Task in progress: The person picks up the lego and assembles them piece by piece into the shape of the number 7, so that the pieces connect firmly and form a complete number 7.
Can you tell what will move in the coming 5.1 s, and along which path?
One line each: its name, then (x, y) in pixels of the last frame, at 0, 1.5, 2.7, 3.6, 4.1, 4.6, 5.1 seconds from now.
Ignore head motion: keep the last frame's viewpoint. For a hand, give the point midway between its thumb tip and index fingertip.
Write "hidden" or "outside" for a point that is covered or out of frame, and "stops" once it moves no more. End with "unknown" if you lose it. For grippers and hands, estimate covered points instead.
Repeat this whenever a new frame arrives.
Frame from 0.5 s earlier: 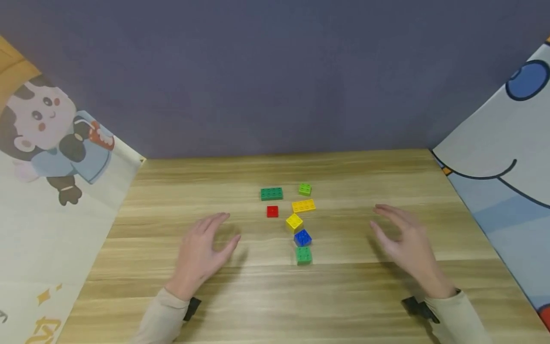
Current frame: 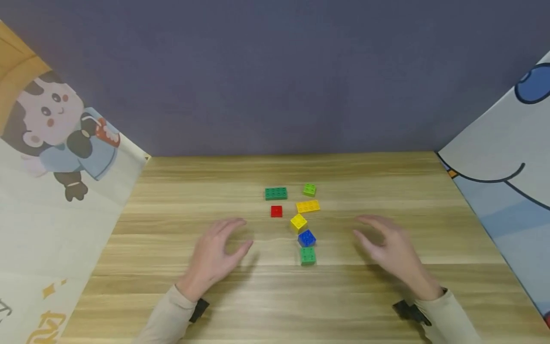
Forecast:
green square lego brick: (308, 255) (308, 255) (306, 255) (303, 251) (300, 241) (305, 235) (309, 235)
left hand: (250, 234) (306, 259) (308, 259) (306, 255) (302, 244) (307, 236) (311, 236)
right hand: (360, 228) (315, 237) (312, 239) (314, 243) stops

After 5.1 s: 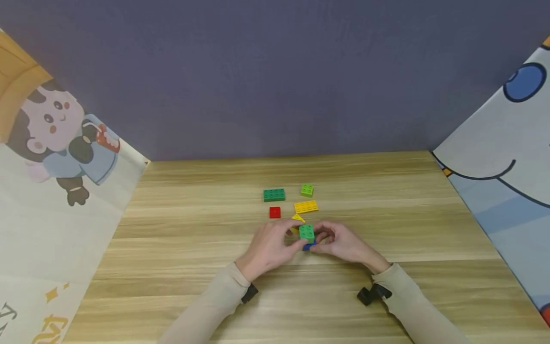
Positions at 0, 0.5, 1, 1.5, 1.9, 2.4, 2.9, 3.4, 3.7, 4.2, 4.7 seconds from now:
left hand: (309, 235) (309, 237) (310, 239) (312, 238) (312, 239) (311, 241) (297, 226) (299, 223) (299, 223) (296, 222) (292, 221)

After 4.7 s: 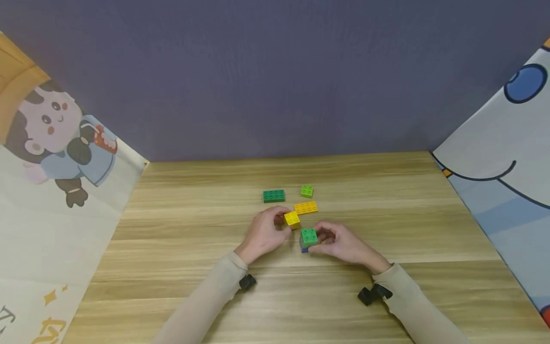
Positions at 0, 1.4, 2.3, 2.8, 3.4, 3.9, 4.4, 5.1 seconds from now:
yellow square lego brick: (292, 220) (297, 219) (308, 228) stops
left hand: (293, 222) (298, 218) (309, 228) (311, 232) stops

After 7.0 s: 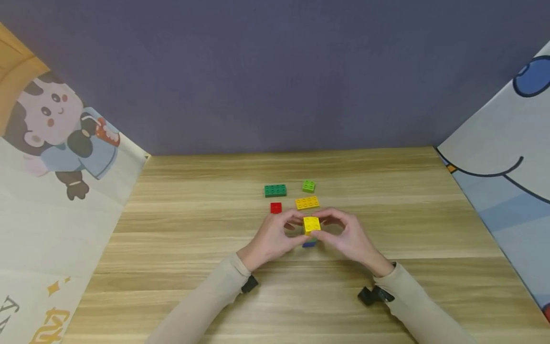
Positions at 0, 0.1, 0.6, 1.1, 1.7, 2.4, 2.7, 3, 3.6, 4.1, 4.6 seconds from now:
left hand: (312, 230) (312, 231) (309, 232) (302, 222) (305, 206) (309, 203) (308, 203) (307, 204) (307, 204) (303, 202) (302, 203)

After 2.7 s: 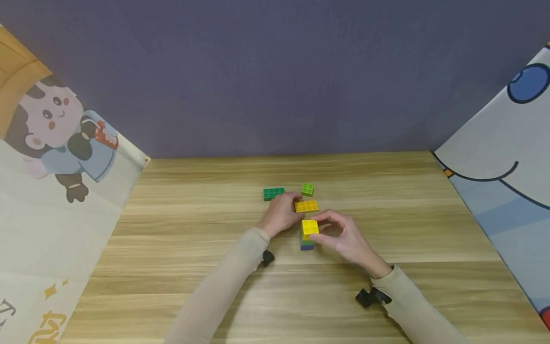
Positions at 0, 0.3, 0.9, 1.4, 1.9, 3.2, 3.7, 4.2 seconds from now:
long yellow lego brick: (306, 205) (306, 205) (306, 206) (303, 204) (301, 204) (297, 205) (296, 211) (297, 220)
left hand: (307, 206) (305, 207) (306, 207) (302, 205) (301, 206) (296, 212) (295, 217) (297, 226)

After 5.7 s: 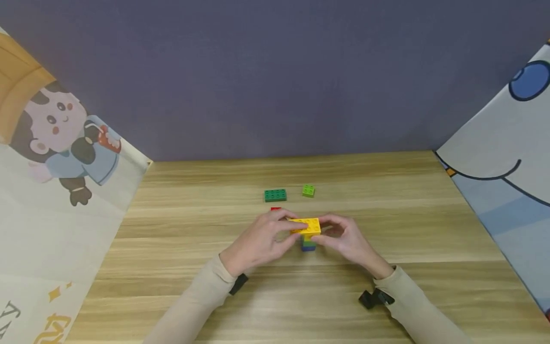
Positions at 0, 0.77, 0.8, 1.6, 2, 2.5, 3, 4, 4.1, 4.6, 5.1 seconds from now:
left hand: (307, 235) (306, 237) (306, 237) (305, 236) (305, 233) (303, 228) (291, 222) (281, 211) stops

